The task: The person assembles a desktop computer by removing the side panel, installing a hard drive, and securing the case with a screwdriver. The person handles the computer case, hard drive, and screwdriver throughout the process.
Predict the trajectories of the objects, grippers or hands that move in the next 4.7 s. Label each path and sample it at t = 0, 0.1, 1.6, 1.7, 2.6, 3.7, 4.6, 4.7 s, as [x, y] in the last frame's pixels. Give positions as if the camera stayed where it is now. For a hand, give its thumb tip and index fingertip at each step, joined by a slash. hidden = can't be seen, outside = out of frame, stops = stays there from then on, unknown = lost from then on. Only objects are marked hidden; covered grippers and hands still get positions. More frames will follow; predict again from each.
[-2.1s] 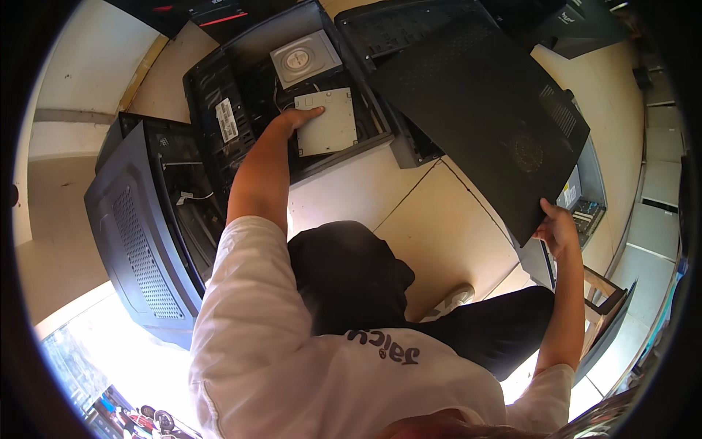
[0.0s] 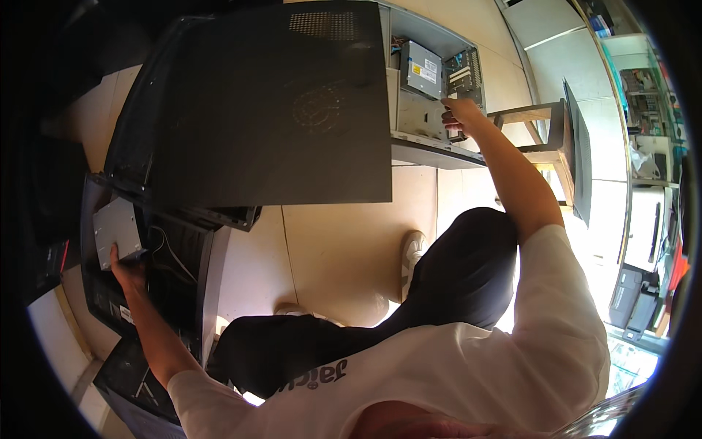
plain silver optical drive: [116, 232] [114, 231] [139, 249] [140, 249] [149, 243] [230, 376] [360, 251] [357, 250]
silver optical drive with round embossing: hidden hidden hidden hidden [133, 253] [220, 272] [354, 216] [353, 214]
optical drive with white and yellow labels: [422, 69] [422, 69] [395, 64] [396, 65] [474, 46] [346, 244] [388, 225] [388, 225]
left hand: [112, 243]/[121, 236] [111, 243]/[119, 236] [132, 246]/[125, 260] [132, 247]/[125, 261] [142, 236]/[131, 254] [152, 424]/[132, 378] [322, 257]/[304, 247] [319, 259]/[301, 252]
right hand: [437, 98]/[439, 110] [437, 96]/[438, 107] [395, 76]/[396, 83] [395, 74]/[396, 81] [506, 67]/[495, 61] [359, 239]/[348, 223] [383, 194]/[377, 194] [381, 164]/[361, 173]

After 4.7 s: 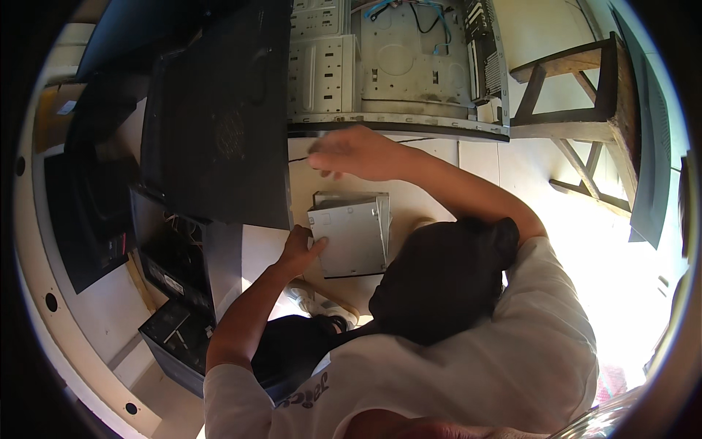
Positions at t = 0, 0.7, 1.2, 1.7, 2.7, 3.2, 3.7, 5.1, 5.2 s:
black side panel: [223, 119] [331, 80] [390, 40] [383, 44] [366, 76] [363, 59] [371, 59] [394, 74] [394, 74]
computer case with grey metal interior: [389, 66] [389, 66] [389, 66] [389, 66] [359, 81] [356, 60] [366, 60] [398, 90] [398, 90]
silver optical drive with round embossing: [351, 199] [357, 212] stops
left hand: [323, 241]/[312, 232] [187, 191]/[209, 188] [281, 115]/[285, 131] [303, 124]/[288, 137] [261, 85]/[239, 98] [289, 13]/[273, 31] [274, 6]/[266, 17] [439, 134]/[456, 161] [440, 140]/[456, 161]
right hand: [309, 162]/[318, 165] [477, 86]/[453, 71] [505, 63]/[493, 57] [492, 47]/[507, 54] [491, 97]/[494, 96] [486, 96]/[485, 93] [464, 74]/[480, 83] [487, 261]/[487, 257] [486, 263]/[487, 258]

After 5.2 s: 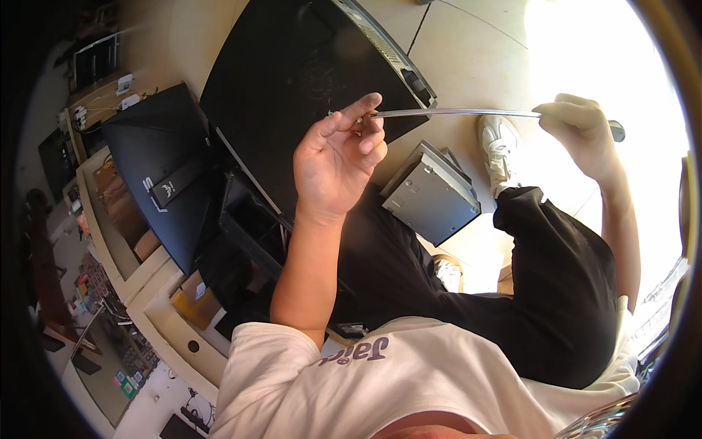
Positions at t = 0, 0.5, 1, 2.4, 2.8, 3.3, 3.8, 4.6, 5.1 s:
long screwdriver: [488, 111] [490, 117] [501, 122] [515, 74] [515, 72] [518, 56] [523, 75] [517, 78] [488, 71]
left hand: [338, 108]/[375, 95] [344, 124]/[363, 123] [356, 117]/[370, 122] [419, 106]/[399, 92] [422, 107]/[400, 92] [411, 101]/[399, 94] [364, 90]/[376, 77] [367, 88]/[388, 79] [364, 103]/[363, 101]
right hand: [547, 120]/[543, 115] [538, 127]/[534, 120] [534, 129]/[532, 123] [531, 76]/[527, 72] [529, 72]/[524, 69] [544, 52]/[541, 50] [537, 77]/[535, 74] [539, 79]/[534, 75] [487, 76]/[487, 76]

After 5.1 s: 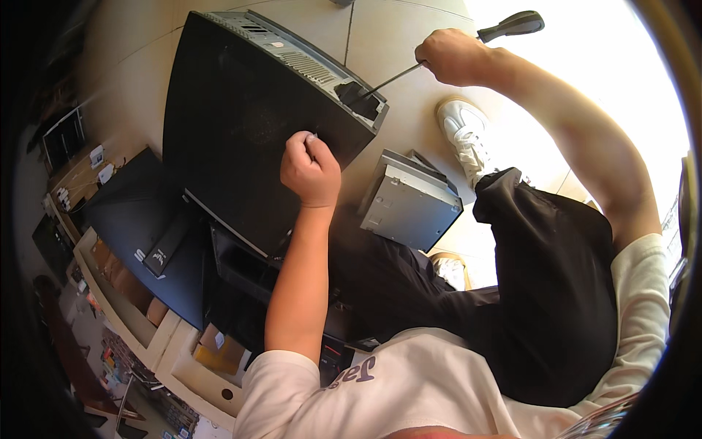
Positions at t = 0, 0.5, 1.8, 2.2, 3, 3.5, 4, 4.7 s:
long screwdriver: [433, 58] [470, 62] [420, 84] [377, 95] [425, 46] [488, 55] [420, 77] [455, 116]
left hand: [310, 136]/[310, 133] [304, 153]/[299, 152] [319, 201]/[295, 179] [316, 215]/[292, 190] [308, 166]/[305, 158] [286, 126]/[339, 112] [267, 181]/[278, 167] [317, 186]/[326, 193]
right hand: [434, 64]/[434, 64] [505, 51]/[501, 47] [452, 80]/[452, 78] [418, 80]/[419, 77] [460, 24]/[461, 19] [556, 28]/[546, 23] [481, 54]/[472, 49] [496, 103]/[489, 96]

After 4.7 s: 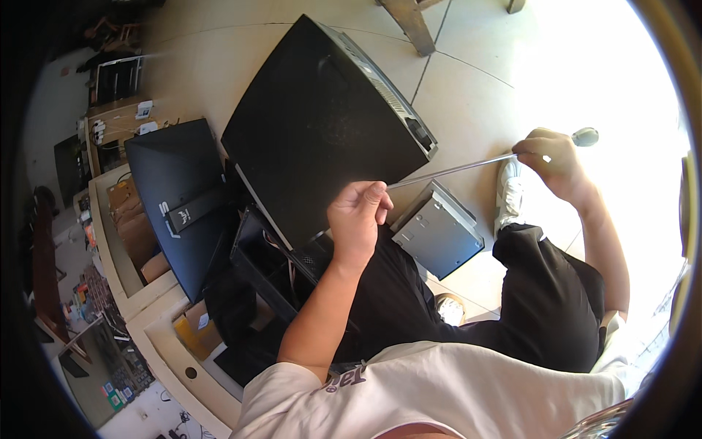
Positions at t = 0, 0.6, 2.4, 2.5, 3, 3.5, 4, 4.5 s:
long screwdriver: [494, 160] [514, 122] [507, 106] [507, 106] [501, 98] [455, 89] [467, 88] [480, 91]
left hand: [382, 182]/[386, 190] [420, 157]/[402, 141] [424, 158]/[409, 141] [423, 158]/[409, 141] [422, 159]/[407, 141] [412, 155]/[406, 144] [413, 152]/[410, 141] [416, 151]/[414, 140]
right hand: [525, 156]/[521, 150] [541, 121]/[536, 117] [544, 96]/[541, 96] [544, 96]/[541, 97] [537, 87]/[534, 85] [511, 58]/[516, 58] [510, 63]/[517, 60] [505, 76]/[515, 69]

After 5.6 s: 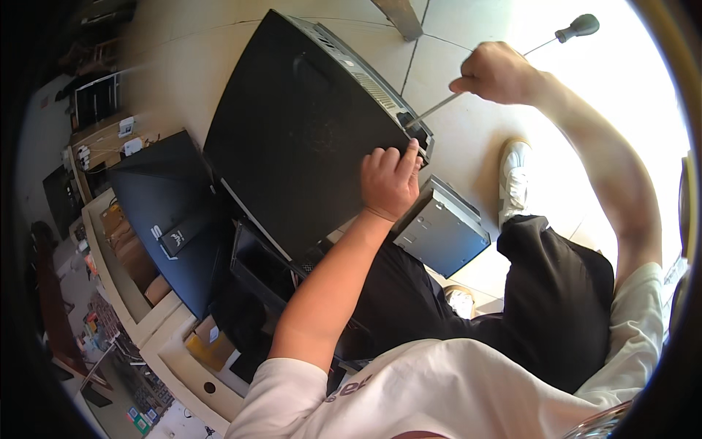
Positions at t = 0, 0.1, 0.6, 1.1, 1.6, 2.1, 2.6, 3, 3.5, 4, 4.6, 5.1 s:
black side panel: [298, 137] [298, 137] [298, 137] [298, 137] [298, 137] [298, 137] [298, 137] [298, 137] [309, 138] [301, 145] [237, 156] [193, 129]
computer case with grey metal interior: [313, 134] [313, 134] [313, 134] [313, 134] [313, 134] [313, 134] [313, 134] [313, 134] [323, 136] [319, 141] [246, 154] [211, 121]
long screwdriver: [494, 72] [491, 72] [440, 102] [426, 114] [496, 83] [489, 84] [511, 104] stops
left hand: [421, 158]/[417, 141] [419, 158]/[416, 142] [416, 156]/[409, 140] [412, 158]/[416, 140] [414, 159]/[418, 142] [414, 157]/[419, 140] [416, 159]/[423, 139] [353, 178]/[343, 171] [284, 225]/[292, 238] [271, 231]/[281, 248] [137, 203]/[144, 204] [185, 180]/[157, 150]
right hand: [461, 89]/[481, 85] [457, 90]/[474, 85] [439, 93]/[460, 90] [427, 103]/[451, 98] [428, 120]/[443, 112] [417, 122]/[432, 118] [458, 115]/[464, 111] [438, 122]/[444, 115] [442, 123]/[443, 119] [449, 114]/[443, 118] [361, 87]/[357, 116] [278, 116]/[276, 163]

